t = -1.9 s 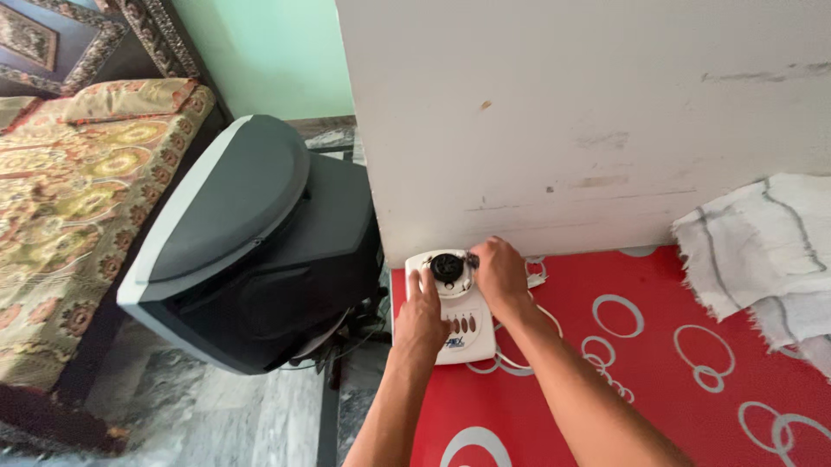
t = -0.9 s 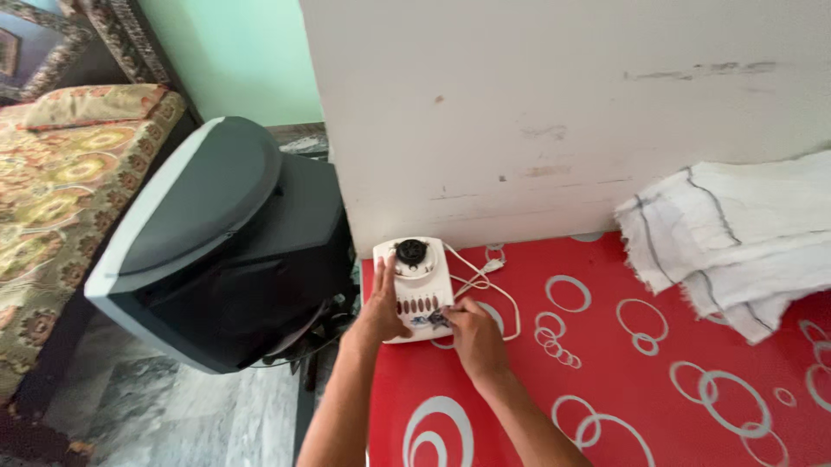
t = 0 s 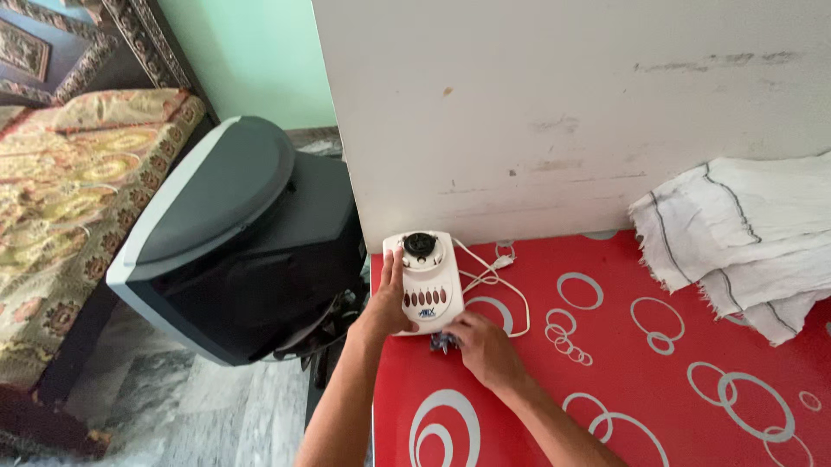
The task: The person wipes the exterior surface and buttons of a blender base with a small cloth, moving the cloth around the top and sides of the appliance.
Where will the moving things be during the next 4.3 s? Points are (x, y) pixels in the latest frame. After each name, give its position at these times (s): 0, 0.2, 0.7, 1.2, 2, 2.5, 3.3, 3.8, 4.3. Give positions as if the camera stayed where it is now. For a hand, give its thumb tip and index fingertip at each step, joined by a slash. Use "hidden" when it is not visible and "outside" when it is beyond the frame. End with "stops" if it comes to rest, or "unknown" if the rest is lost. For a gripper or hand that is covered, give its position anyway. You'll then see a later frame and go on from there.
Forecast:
small dark blue patterned cloth: (444, 341) (443, 330) (436, 313) (437, 321) (437, 291) (437, 284) (449, 273) (439, 230) (401, 238)
left hand: (417, 334)/(393, 245) (416, 333)/(393, 246) (414, 334)/(394, 247) (416, 336)/(394, 250) (417, 337)/(392, 250) (416, 335)/(393, 250) (412, 273)/(399, 248) (421, 259)/(399, 240) (421, 264)/(390, 240)
right hand: (457, 336)/(444, 331) (452, 329)/(444, 320) (456, 312)/(446, 302) (451, 319)/(443, 312) (444, 304)/(445, 298) (446, 299)/(443, 296) (452, 275)/(453, 268) (443, 230)/(435, 227) (398, 235)/(396, 230)

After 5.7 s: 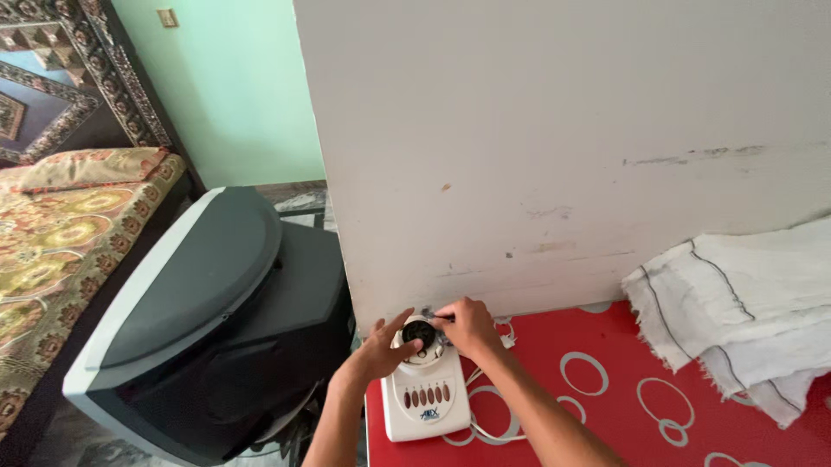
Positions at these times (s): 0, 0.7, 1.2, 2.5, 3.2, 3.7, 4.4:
small dark blue patterned cloth: (434, 318) (425, 313) (444, 344) (451, 359) (444, 365) (442, 367) (442, 336)
left hand: (421, 346)/(410, 311) (420, 342)/(411, 315) (424, 354)/(410, 315) (411, 391)/(411, 317) stops
right hand: (434, 318)/(438, 311) (428, 316)/(432, 319) (440, 351)/(442, 337) (447, 385)/(444, 357) (440, 371)/(439, 357) (451, 371)/(449, 351) (446, 355)/(440, 340)

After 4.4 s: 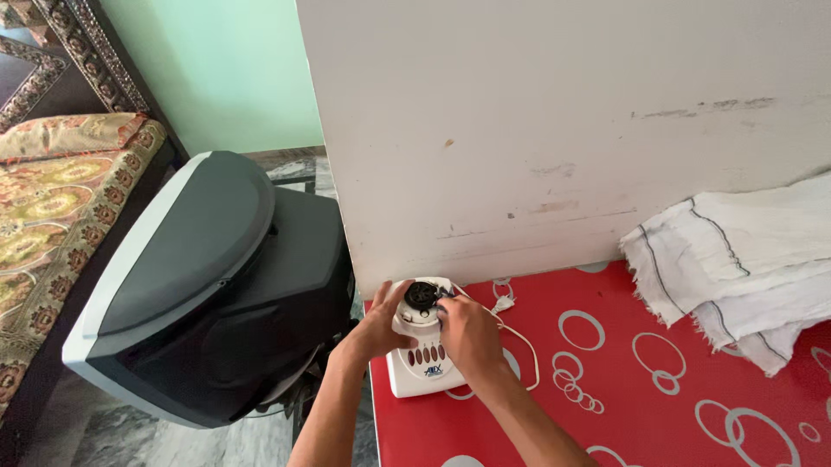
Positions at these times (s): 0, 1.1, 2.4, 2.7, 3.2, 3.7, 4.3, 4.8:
small dark blue patterned cloth: (443, 298) (443, 307) (436, 320) (420, 324) (438, 316) (458, 317) (441, 303) (439, 324)
right hand: (448, 316)/(441, 303) (451, 334)/(438, 318) (434, 339)/(427, 323) (423, 338)/(416, 322) (440, 338)/(431, 323) (459, 338)/(451, 323) (444, 327)/(434, 313) (438, 323)/(432, 308)

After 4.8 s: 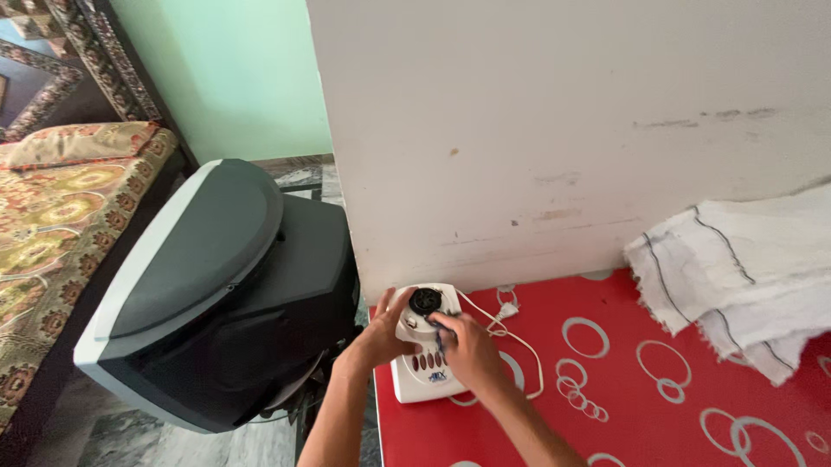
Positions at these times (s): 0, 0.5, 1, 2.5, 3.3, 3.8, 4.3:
small dark blue patterned cloth: (441, 330) (465, 326) (453, 306) (425, 286) (422, 281) (395, 282) (395, 288)
left hand: (415, 357)/(411, 286) (418, 356)/(411, 286) (416, 357)/(412, 288) (420, 363)/(389, 292) stops
right hand: (441, 329)/(434, 313) (462, 321)/(463, 309) (458, 297)/(456, 288) (427, 285)/(422, 286) (417, 283)/(409, 282) (413, 287)/(400, 295) (401, 296)/(395, 295)

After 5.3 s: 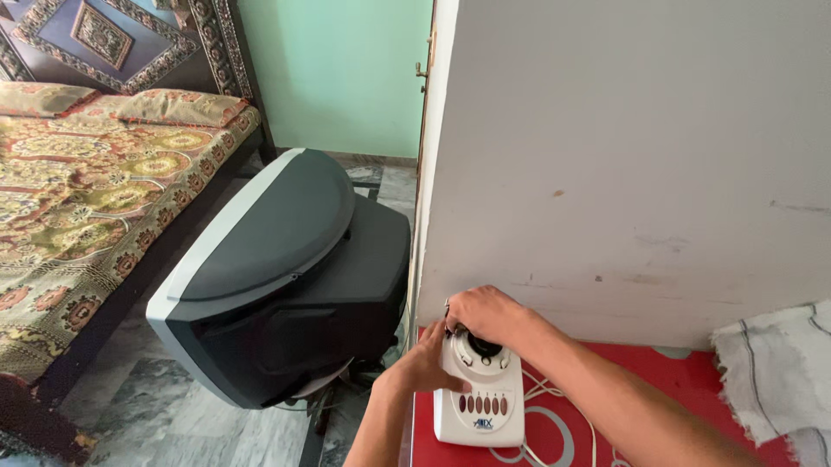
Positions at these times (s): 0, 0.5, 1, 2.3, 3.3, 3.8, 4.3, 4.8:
small dark blue patterned cloth: (449, 315) (450, 351) (449, 361) (485, 321) (496, 344) stops
left hand: (464, 396)/(445, 320) (466, 395)/(445, 313) (466, 397)/(445, 314) (466, 401)/(447, 315) (460, 396)/(462, 314) stops
right hand: (461, 318)/(454, 324) (476, 369)/(461, 372) (465, 359)/(471, 363) (488, 315)/(481, 312) (511, 378)/(493, 369) (507, 374)/(493, 357) (508, 374)/(487, 356) (517, 377)/(495, 358)

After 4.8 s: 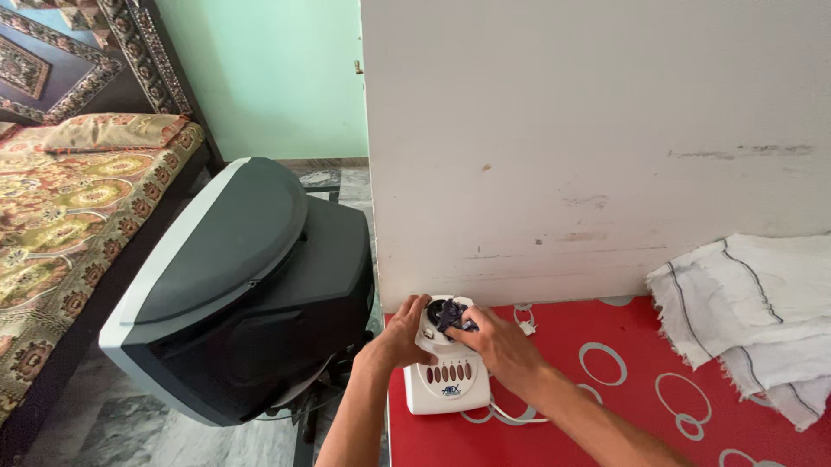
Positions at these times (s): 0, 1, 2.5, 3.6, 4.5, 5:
small dark blue patterned cloth: (453, 317) (475, 322) (443, 295) (437, 313) (450, 309) (460, 305)
left hand: (432, 370)/(426, 294) (430, 370)/(423, 293) (448, 332)/(429, 301) stops
right hand: (474, 343)/(453, 330) (482, 325)/(468, 309) (453, 318)/(447, 309) (451, 316)/(455, 306) (446, 318)/(448, 306) (456, 304)/(461, 295)

